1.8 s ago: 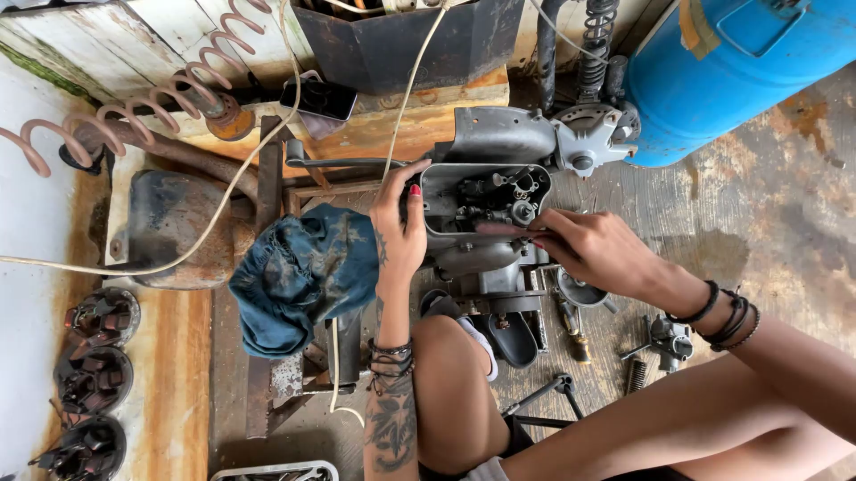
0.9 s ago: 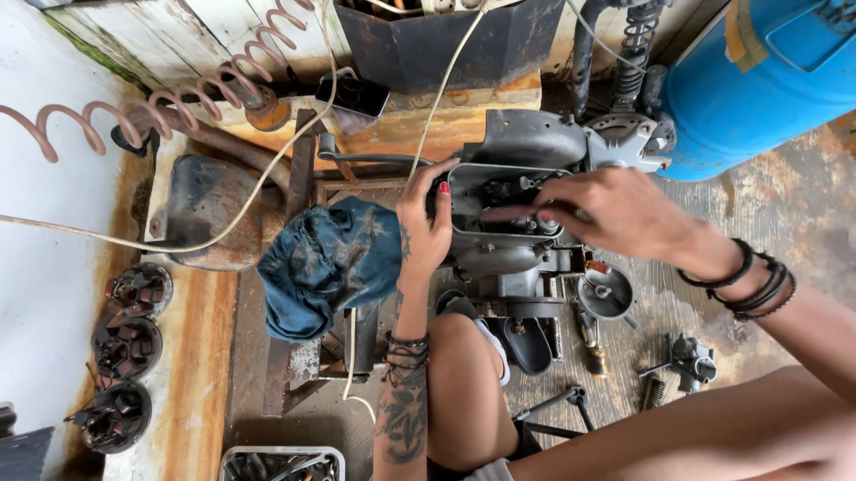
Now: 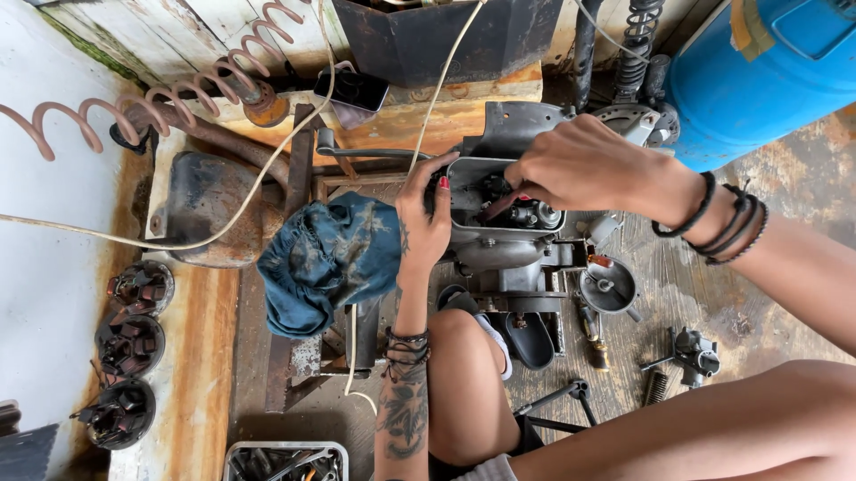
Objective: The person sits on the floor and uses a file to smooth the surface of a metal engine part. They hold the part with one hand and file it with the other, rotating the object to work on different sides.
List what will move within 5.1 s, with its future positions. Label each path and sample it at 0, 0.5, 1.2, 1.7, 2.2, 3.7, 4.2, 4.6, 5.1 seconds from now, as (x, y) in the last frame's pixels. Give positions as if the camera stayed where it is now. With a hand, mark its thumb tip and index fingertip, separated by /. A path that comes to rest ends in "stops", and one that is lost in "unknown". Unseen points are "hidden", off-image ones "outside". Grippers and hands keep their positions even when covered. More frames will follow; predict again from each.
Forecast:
pink-handled wire brush (file-like tool): (511, 199) (524, 186) (602, 197) (608, 179) (601, 183) (588, 189) (659, 190) (667, 296) (682, 212)
left hand: (436, 174)/(457, 150) (435, 176)/(456, 149) (443, 178)/(457, 155) (440, 178)/(438, 155) (437, 175)/(444, 164) (542, 223)/(531, 206) (531, 239)/(532, 205) (533, 234)/(536, 207) (546, 222)/(544, 200)
right hand: (524, 191)/(537, 186) (540, 187)/(544, 176) (627, 206)/(608, 200) (628, 184)/(610, 174) (616, 194)/(603, 183) (598, 195)/(589, 182) (654, 218)/(661, 206) (657, 300)/(657, 315) (687, 215)/(685, 225)

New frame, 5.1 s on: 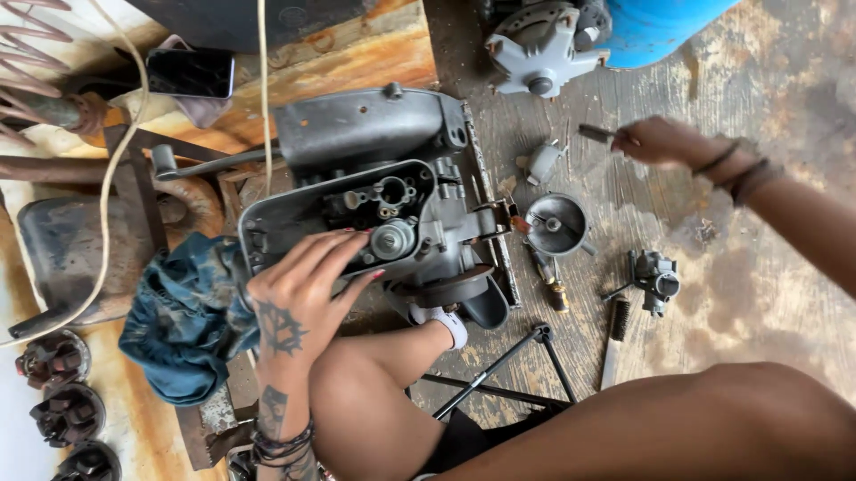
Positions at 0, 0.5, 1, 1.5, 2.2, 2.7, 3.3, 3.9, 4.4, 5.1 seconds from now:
pink-handled wire brush (file-like tool): (613, 139) (563, 151) (555, 176) (550, 171) (587, 180) (501, 464) (499, 368) (483, 425) (505, 410) (517, 405)
domed grey metal engine cover: (543, 163) (542, 165) (543, 166) (533, 174) (507, 182) (400, 397) (378, 440) (424, 351) (400, 364) (419, 335)
left hand: (379, 260)/(367, 235) (369, 256)/(363, 231) (366, 256)/(363, 232) (375, 259)/(366, 237) (350, 309)/(330, 276) (371, 353)/(420, 288) (327, 405)/(425, 334) (383, 322)/(462, 300) (356, 340)/(441, 292) (356, 329)/(435, 274)
right hand: (617, 142)/(618, 152) (548, 157)/(538, 156) (554, 163)/(543, 158) (550, 157)/(547, 156) (562, 161)/(530, 173) (469, 456)/(419, 470) (525, 393)/(510, 346) (498, 436)/(494, 423) (513, 427)/(514, 418) (498, 441)/(511, 413)

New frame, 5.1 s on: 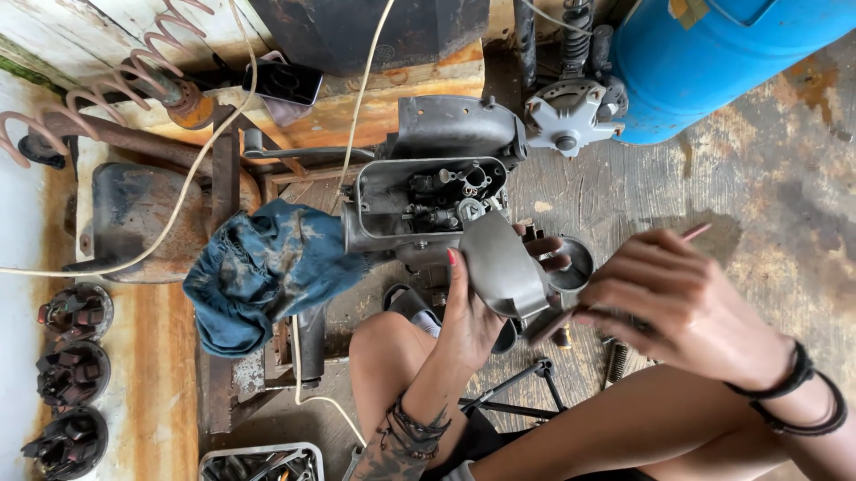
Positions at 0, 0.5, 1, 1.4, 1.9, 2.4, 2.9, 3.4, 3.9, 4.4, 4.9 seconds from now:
pink-handled wire brush (file-like tool): (595, 302) (613, 292) (618, 292) (640, 278) (603, 303) (617, 301) (599, 308) (590, 328) (595, 329) (603, 318) (597, 337)
domed grey metal engine cover: (502, 266) (498, 266) (505, 270) (502, 271) (502, 272) (511, 273) (511, 274) (514, 277) (512, 281) (519, 291) (526, 304)
left hand: (451, 254)/(506, 235) (448, 271)/(517, 226) (455, 279)/(514, 229) (449, 278)/(513, 228) (451, 281)/(518, 235) (459, 281)/(519, 237) (462, 287)/(524, 242) (468, 282)/(534, 249) (465, 274)/(548, 260) (475, 280)/(511, 250) (484, 274)/(537, 259)
right hand: (578, 330)/(588, 311) (591, 320)/(602, 307) (603, 320)/(609, 305) (619, 302)/(626, 286) (585, 333)/(594, 315) (601, 323)/(606, 306) (598, 325)/(602, 308) (583, 341)/(583, 329) (588, 345)/(593, 333) (600, 335)/(598, 317) (594, 354)/(593, 340)

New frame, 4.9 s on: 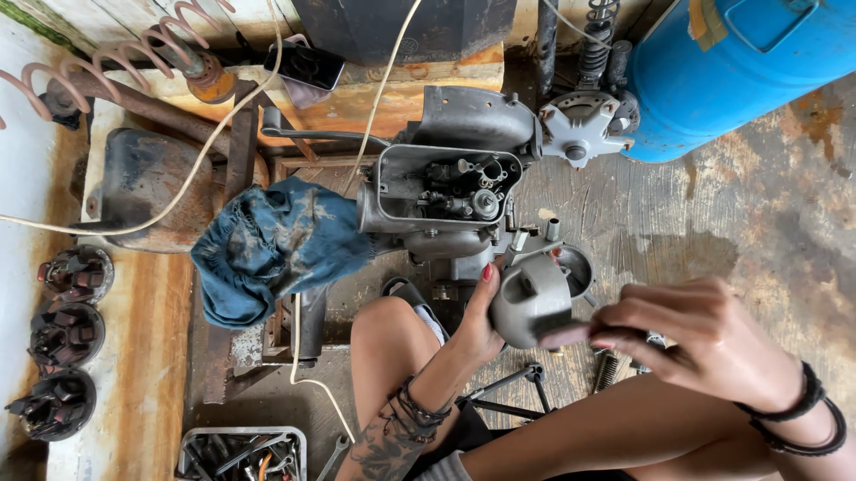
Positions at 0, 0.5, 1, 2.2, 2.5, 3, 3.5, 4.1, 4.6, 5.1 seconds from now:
pink-handled wire brush (file-like tool): (605, 330) (597, 342) (620, 323) (607, 339) (614, 321) (621, 313) (613, 329) (587, 350) (559, 337) (594, 294)
domed grey metal engine cover: (531, 299) (531, 303) (529, 305) (536, 322) (542, 323) (547, 335) (545, 336) (520, 302) (502, 282) (513, 276)
left hand: (493, 267)/(545, 257) (500, 278)/(525, 260) (491, 273)/(547, 256) (509, 285)/(531, 264) (522, 288)/(558, 285) (538, 305)/(567, 305) (536, 306)/(562, 303) (480, 256)/(563, 262) (457, 244)/(519, 250) (451, 246)/(553, 230)
right hand: (600, 345)/(601, 333) (591, 354)/(596, 345) (614, 340)/(615, 325) (598, 357)/(603, 346) (609, 338)/(612, 329) (618, 333)/(620, 322) (609, 346)/(613, 332) (580, 367)/(583, 352) (576, 337)/(539, 323) (619, 306)/(580, 287)

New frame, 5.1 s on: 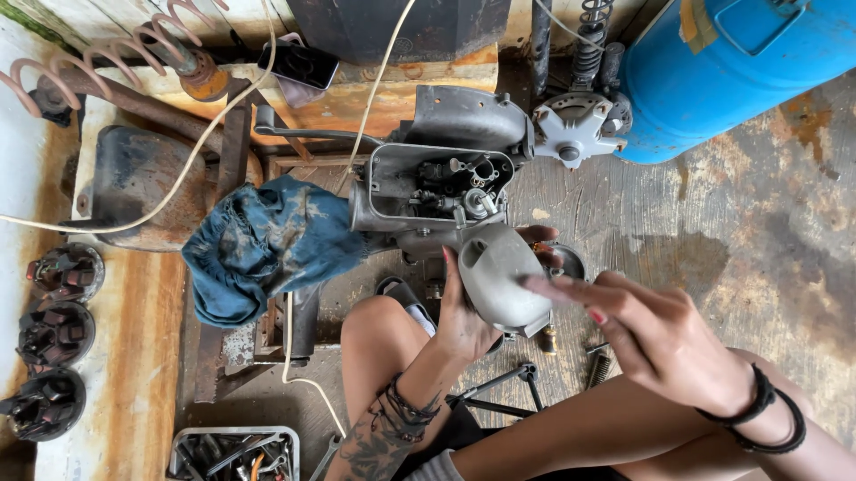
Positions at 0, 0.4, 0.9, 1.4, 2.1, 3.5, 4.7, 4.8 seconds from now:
pink-handled wire brush (file-like tool): (582, 295) (579, 299) (555, 335) (605, 295) (604, 293) (586, 320) (591, 306) (574, 311)
domed grey metal engine cover: (503, 278) (503, 284) (511, 281) (511, 299) (521, 309) (510, 288) (518, 275) (515, 264)
left hand: (442, 247)/(543, 232) (455, 259)/(532, 238) (464, 261)/(529, 256) (471, 272)/(518, 257) (496, 272)/(511, 258) (466, 253)/(518, 251) (500, 325)/(491, 225) (498, 307)/(484, 221)
right hand: (606, 307)/(568, 289) (608, 308)/(565, 295) (579, 333)/(526, 324) (607, 306)/(576, 289) (613, 299)/(590, 279) (595, 334)/(583, 328) (595, 316)/(586, 315) (582, 322)/(569, 313)

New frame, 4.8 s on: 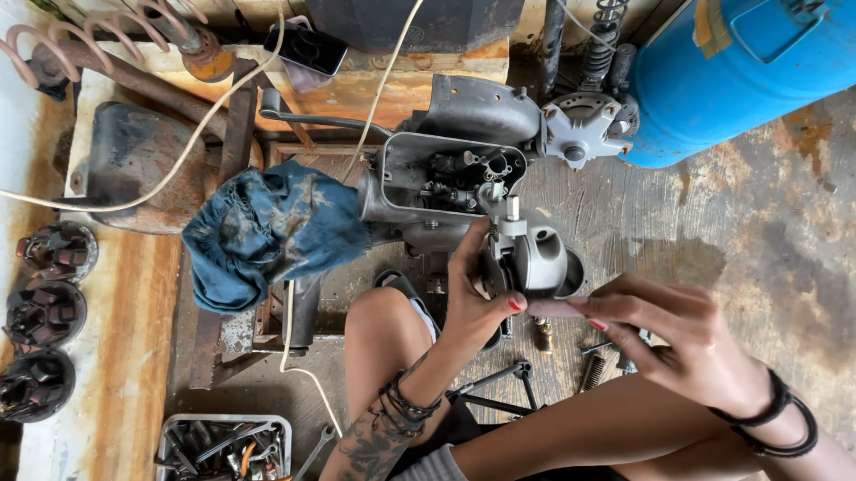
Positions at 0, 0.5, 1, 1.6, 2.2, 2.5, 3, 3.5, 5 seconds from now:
pink-handled wire brush (file-like tool): (591, 310) (624, 286) (596, 314) (607, 306) (589, 297) (582, 297) (574, 307) (594, 292) (589, 299)
domed grey metal engine cover: (532, 261) (539, 280) (545, 271) (542, 280) (528, 255) (529, 251) (527, 252) (518, 244) (500, 250)
left hand: (516, 304)/(500, 215) (517, 281)/(520, 221) (526, 272)/(526, 219) (510, 257)/(523, 224) (482, 246)/(483, 229) (481, 237)/(485, 228) (476, 239)/(485, 230) (472, 236)/(481, 227) (483, 275)/(480, 234)
right hand: (598, 322)/(586, 312) (631, 297)/(620, 282) (607, 318)/(581, 322) (613, 316)/(598, 315) (605, 310)/(592, 304) (599, 311)/(582, 304) (577, 323)/(561, 320) (598, 304)/(583, 297) (591, 309)/(578, 303)

